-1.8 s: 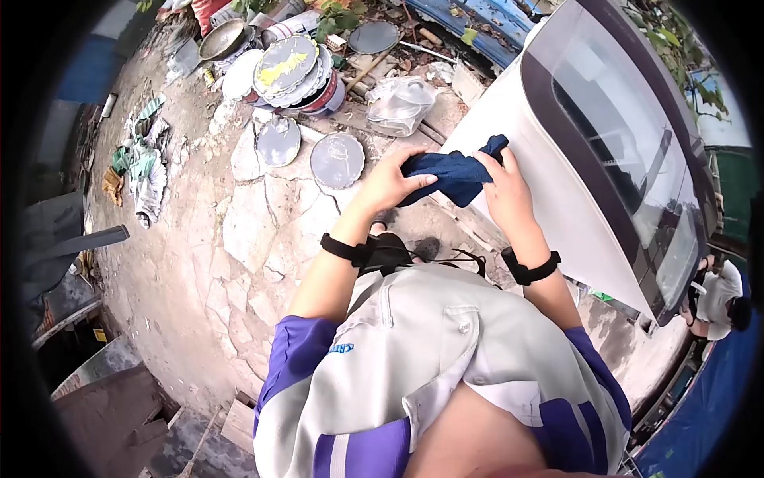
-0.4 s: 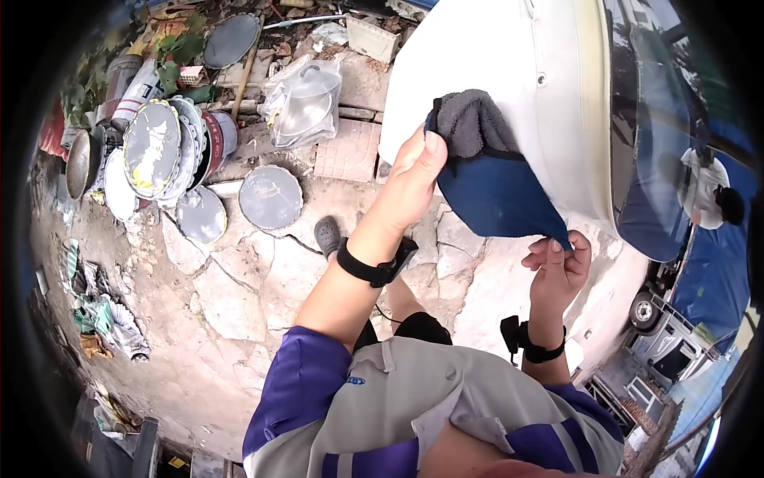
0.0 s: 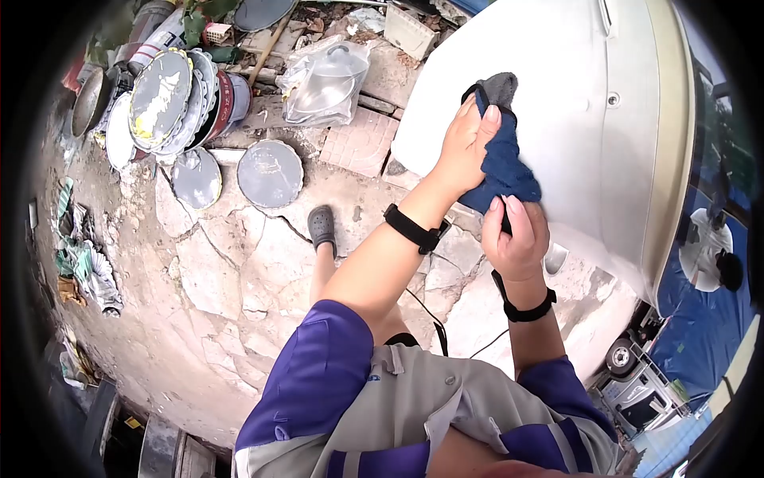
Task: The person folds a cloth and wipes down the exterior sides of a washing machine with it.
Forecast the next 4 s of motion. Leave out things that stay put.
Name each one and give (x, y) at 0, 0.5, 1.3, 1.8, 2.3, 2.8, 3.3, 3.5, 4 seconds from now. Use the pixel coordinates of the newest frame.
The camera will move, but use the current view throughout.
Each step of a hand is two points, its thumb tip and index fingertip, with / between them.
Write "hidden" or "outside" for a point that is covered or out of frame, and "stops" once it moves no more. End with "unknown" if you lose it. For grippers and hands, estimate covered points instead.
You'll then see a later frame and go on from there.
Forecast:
blue and gray cloth: (501, 153) (488, 181) (399, 157) (509, 219) (495, 217) (455, 212) (459, 217) (462, 225) (465, 227)
left hand: (498, 107)/(504, 95) (489, 199)/(483, 159) (401, 155)/(397, 141) (498, 229)/(515, 223) (479, 230)/(489, 224) (444, 214)/(464, 204) (433, 208)/(452, 202) (442, 203)/(451, 211) (441, 225)/(450, 218)
right hand: (496, 198)/(510, 196) (496, 219)/(491, 219) (411, 183)/(411, 182) (516, 231)/(518, 228) (489, 224)/(507, 223) (465, 216)/(465, 209) (501, 234)/(501, 222) (502, 236)/(504, 227) (495, 241)/(493, 231)

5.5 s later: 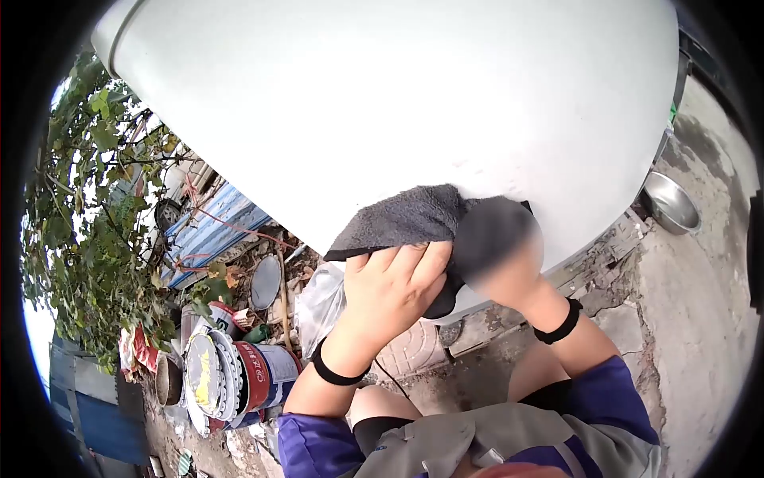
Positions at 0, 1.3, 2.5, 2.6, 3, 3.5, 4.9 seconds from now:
blue and gray cloth: (430, 223) (548, 154) (443, 200) (439, 188) (276, 44) (223, 99) (368, 293)
left hand: (430, 265)/(445, 241) (538, 216)/(544, 164) (469, 262)/(427, 218) (448, 260)/(419, 219) (271, 133)/(181, 57) (274, 170)/(194, 141) (374, 290)/(374, 273)
right hand: (474, 253)/(462, 228) (558, 199)/(564, 174) (466, 227)/(453, 182) (469, 215)/(455, 170) (329, 54)/outside (248, 90)/(215, 31) (376, 305)/(354, 290)

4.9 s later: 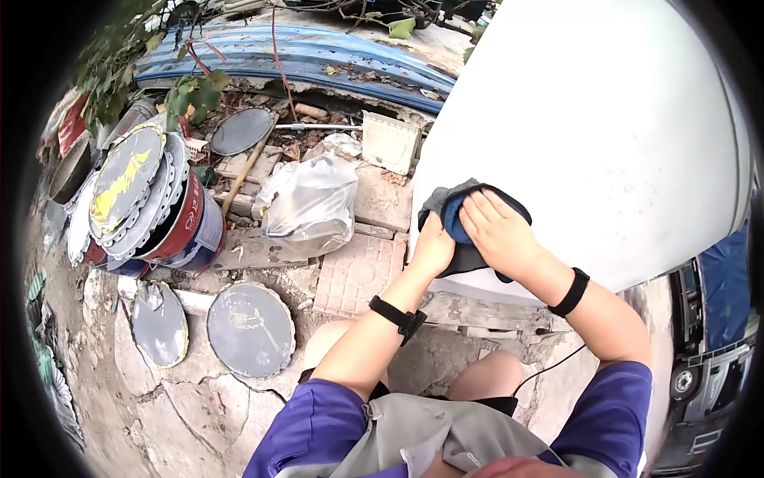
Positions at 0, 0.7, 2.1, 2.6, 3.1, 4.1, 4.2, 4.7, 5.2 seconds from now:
blue and gray cloth: (456, 217) (527, 168) (441, 247) (441, 202) (454, 165) (437, 181) (464, 150) (426, 187) (470, 173)
left hand: (453, 218)/(454, 203) (522, 185)/(501, 162) (431, 250)/(424, 243) (440, 229)/(436, 213) (458, 189)/(447, 168) (440, 195)/(444, 192) (459, 174)/(474, 169) (430, 193)/(433, 195) (464, 181)/(465, 161)
right hand: (477, 233)/(467, 206) (526, 211)/(538, 187) (453, 269)/(445, 261) (448, 210)/(450, 185) (478, 176)/(474, 169) (443, 212)/(433, 195) (478, 185)/(460, 158) (433, 221)/(422, 200) (469, 230)/(458, 199)

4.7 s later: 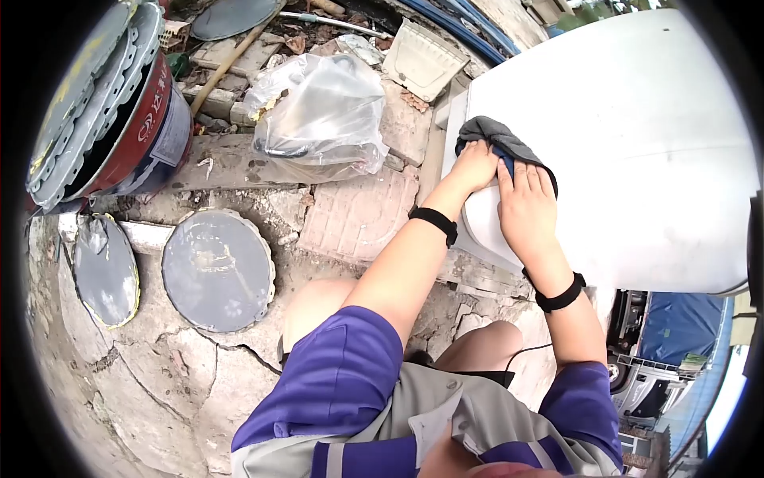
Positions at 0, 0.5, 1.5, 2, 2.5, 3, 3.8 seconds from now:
blue and gray cloth: (504, 142) (581, 163) (575, 156) (482, 141) (483, 180) (479, 243) (459, 227)
left hand: (501, 149)/(493, 148) (569, 166)/(565, 139) (568, 149)/(572, 134) (488, 141)/(486, 144) (472, 169)/(479, 179) (468, 239)/(477, 235) (456, 205)/(454, 198)
right hand: (513, 191)/(507, 161) (561, 223)/(569, 189) (545, 221)/(556, 177) (488, 183)/(484, 158) (486, 228)/(488, 201) (492, 275)/(496, 263) (466, 268)/(470, 242)

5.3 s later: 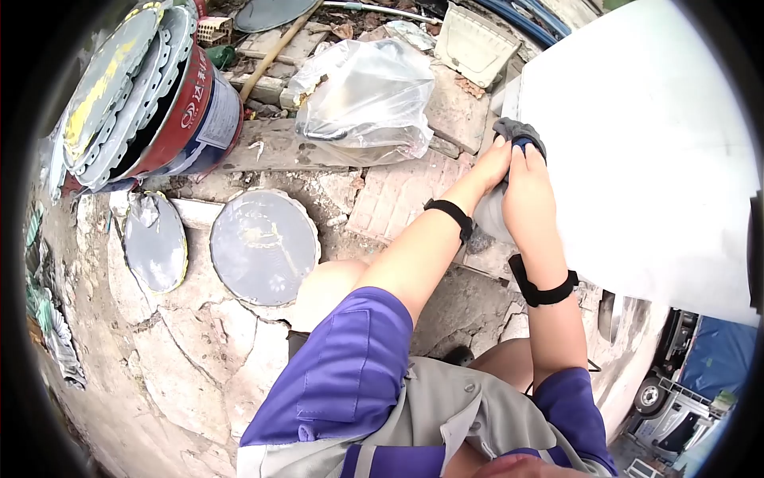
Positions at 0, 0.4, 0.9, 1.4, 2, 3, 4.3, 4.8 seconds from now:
blue and gray cloth: (518, 136) (521, 145) (508, 147) (506, 200) (541, 262) (544, 267) (559, 278) (546, 268)
left hand: (512, 137)/(521, 146) (519, 148)/(519, 153) (504, 147)/(508, 149) (489, 185)/(497, 191) (546, 266)/(530, 265) (541, 277)/(529, 272) (556, 282)/(540, 276) (549, 280)/(543, 272)
right hand: (517, 165)/(519, 148) (525, 200)/(519, 167) (507, 190)/(504, 170) (518, 256)/(519, 240) (548, 280)/(548, 268) (554, 270)/(552, 261) (575, 280)/(572, 275) (551, 263)/(546, 251)

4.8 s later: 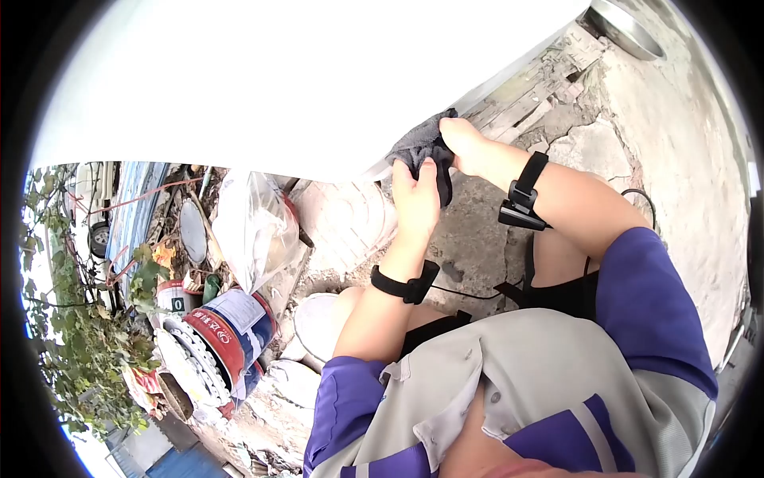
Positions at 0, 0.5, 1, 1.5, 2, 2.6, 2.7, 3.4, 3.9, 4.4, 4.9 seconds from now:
blue and gray cloth: (425, 146) (459, 118) (541, 57) (477, 109) (377, 187) (422, 150) (429, 148) (283, 232) (273, 230) (312, 212) (413, 163)
left hand: (426, 159)/(421, 157) (459, 125)/(454, 142) (537, 69)/(533, 74) (478, 125)/(477, 126) (367, 197)/(370, 182) (413, 157)/(417, 159) (418, 155)/(421, 154) (263, 235)/(261, 226) (236, 245)/(232, 235) (236, 237)/(232, 218) (384, 204)/(349, 171)
right hand: (432, 129)/(416, 129) (470, 100)/(460, 101) (549, 44)/(547, 45) (491, 82)/(494, 85) (381, 172)/(373, 175) (428, 130)/(425, 135) (434, 128)/(431, 134) (305, 239)/(306, 226) (325, 215)/(315, 203) (384, 171)/(406, 158) (481, 86)/(462, 73)

